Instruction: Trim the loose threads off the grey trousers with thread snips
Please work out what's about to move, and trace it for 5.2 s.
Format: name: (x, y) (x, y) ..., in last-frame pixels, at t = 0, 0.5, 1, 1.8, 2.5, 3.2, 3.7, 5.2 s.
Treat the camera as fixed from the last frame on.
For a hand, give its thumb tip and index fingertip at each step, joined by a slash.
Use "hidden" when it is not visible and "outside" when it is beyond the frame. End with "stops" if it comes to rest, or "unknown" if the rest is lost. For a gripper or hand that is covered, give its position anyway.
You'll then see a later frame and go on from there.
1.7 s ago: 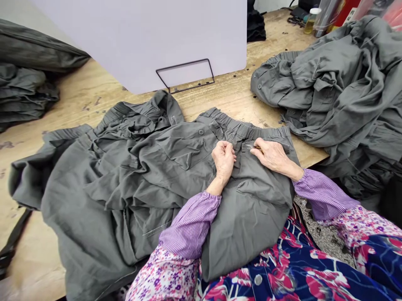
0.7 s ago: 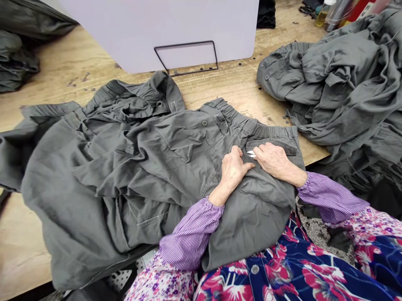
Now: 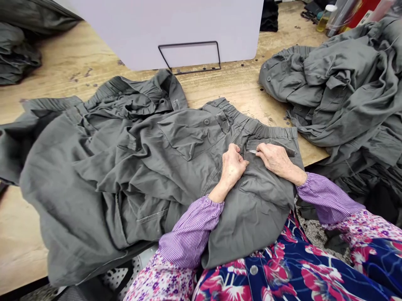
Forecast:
grey trousers: (193, 170) (193, 171) (194, 171) (198, 160) (200, 164) (199, 171) (201, 170) (199, 165)
thread snips: (255, 152) (253, 157) (260, 156) (297, 152) (282, 155) (279, 165) (279, 166) (384, 211)
left hand: (246, 163)/(240, 153) (246, 164)/(239, 151) (246, 164)/(239, 151) (265, 146)/(269, 141) (277, 147)/(272, 136) (271, 159)/(267, 148) (271, 159)/(268, 148) (275, 142)/(272, 141)
right hand: (256, 154)/(259, 154) (253, 159)/(257, 157) (257, 157)/(259, 159) (287, 153)/(288, 149) (282, 154)/(276, 157) (280, 169)/(281, 167) (280, 169)/(284, 168) (360, 211)/(361, 222)

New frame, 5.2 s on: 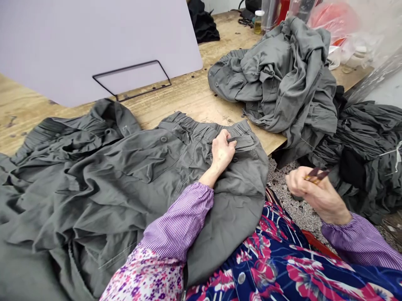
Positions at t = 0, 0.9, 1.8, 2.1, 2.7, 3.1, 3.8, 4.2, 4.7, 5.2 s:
grey trousers: (157, 188) (159, 188) (160, 191) (161, 194) (137, 197) (153, 191) (152, 191) (155, 191) (158, 190) (159, 190)
thread snips: (315, 176) hidden (259, 138) (237, 150) (200, 34) (232, 125) (238, 154) (249, 145) (246, 150) (243, 156)
left hand: (234, 143)/(230, 142) (258, 151)/(257, 157) (258, 161)/(253, 162) (261, 170)/(252, 164) (215, 130)/(214, 135) (214, 159)/(220, 166) (225, 162)/(228, 170) (237, 167)/(238, 169) (239, 159)/(242, 161) (230, 157)/(234, 162)

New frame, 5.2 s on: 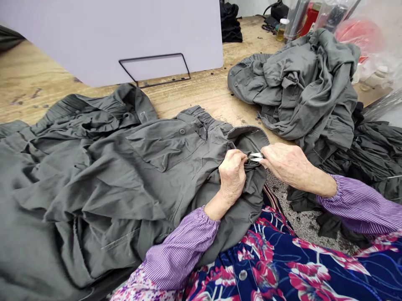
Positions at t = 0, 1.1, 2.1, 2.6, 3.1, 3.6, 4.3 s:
grey trousers: (173, 179) (174, 182) (166, 188) (162, 189) (163, 186) stops
thread snips: (258, 157) (266, 160) (241, 153) (238, 143) (250, 163) (246, 162) (240, 161)
left hand: (244, 157)/(248, 162) (236, 155)/(237, 160) (225, 164)/(217, 165) (239, 188)/(238, 179) (240, 175)/(240, 168) (234, 174)/(233, 169) (236, 176)/(234, 170)
right hand: (260, 161)/(267, 161) (258, 168)/(260, 159) (244, 152)/(246, 152) (234, 143)/(233, 144) (240, 160)/(241, 160) unknown

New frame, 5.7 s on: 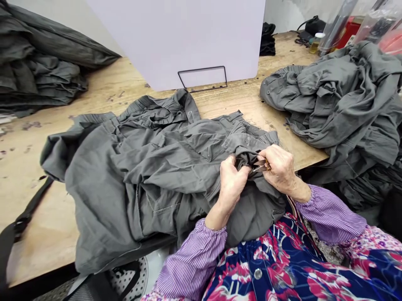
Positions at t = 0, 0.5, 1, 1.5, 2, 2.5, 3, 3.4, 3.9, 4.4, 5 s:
grey trousers: (200, 171) (194, 171) (194, 171) (194, 173) (193, 172) (192, 175) (192, 171) (196, 169) stops
thread snips: (263, 166) (264, 172) (263, 168) (265, 156) (265, 150) (268, 158) (262, 189) (266, 180) (276, 156) (258, 171) (274, 155)
right hand: (265, 157)/(261, 162) (252, 175)/(257, 176) (252, 169)/(256, 172) (252, 167)/(257, 162) (253, 156)/(259, 149) (254, 159)/(253, 159) (261, 178)/(259, 183) (253, 175)/(249, 171) (259, 159)/(266, 167) (245, 172)/(253, 178) (260, 158)/(268, 166)

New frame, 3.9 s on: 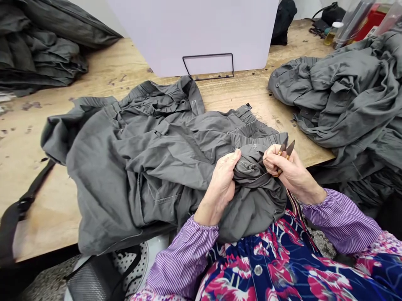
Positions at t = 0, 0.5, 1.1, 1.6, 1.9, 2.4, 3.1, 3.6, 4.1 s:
thread snips: (285, 153) (264, 167) (283, 151) (289, 148) (290, 148) (280, 152) (281, 165) (260, 185) (282, 164)
left hand: (244, 150)/(247, 156) (243, 148)/(244, 163) (271, 182)/(259, 168) (262, 178)/(253, 175) (260, 170)/(259, 169) (244, 159)/(247, 169) (255, 175)/(247, 156) (247, 175)/(241, 161) (253, 171)/(249, 162)
right hand: (266, 155)/(272, 163) (250, 167)/(257, 173) (268, 154)/(275, 163) (274, 149)/(282, 156) (272, 147)/(280, 156) (267, 153)/(271, 159) (263, 166)/(260, 166) (256, 174)/(248, 176) (272, 161)/(274, 166)

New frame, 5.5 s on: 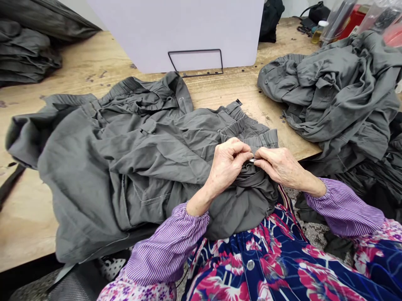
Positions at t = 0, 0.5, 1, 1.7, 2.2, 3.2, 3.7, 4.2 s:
grey trousers: (192, 162) (193, 161) (186, 163) (189, 164) (192, 158) (202, 159) (203, 163) (202, 167)
thread snips: (254, 161) (263, 178) hidden hidden (268, 152) (275, 137) (288, 150) (273, 143)
left hand: (251, 153)/(251, 159) (249, 163)/(246, 169) (228, 153)/(218, 157) (246, 158)/(248, 157) (243, 168)/(240, 166) (260, 164)/(259, 147) (262, 174)/(261, 165) (264, 183)/(258, 171)
right hand: (253, 163)/(257, 165) (259, 180)/(260, 178) (264, 186)/(261, 172) (250, 178)/(261, 161) (257, 168)/(258, 164) (261, 160)/(262, 150) (274, 174)/(275, 164) (257, 157)/(258, 158)

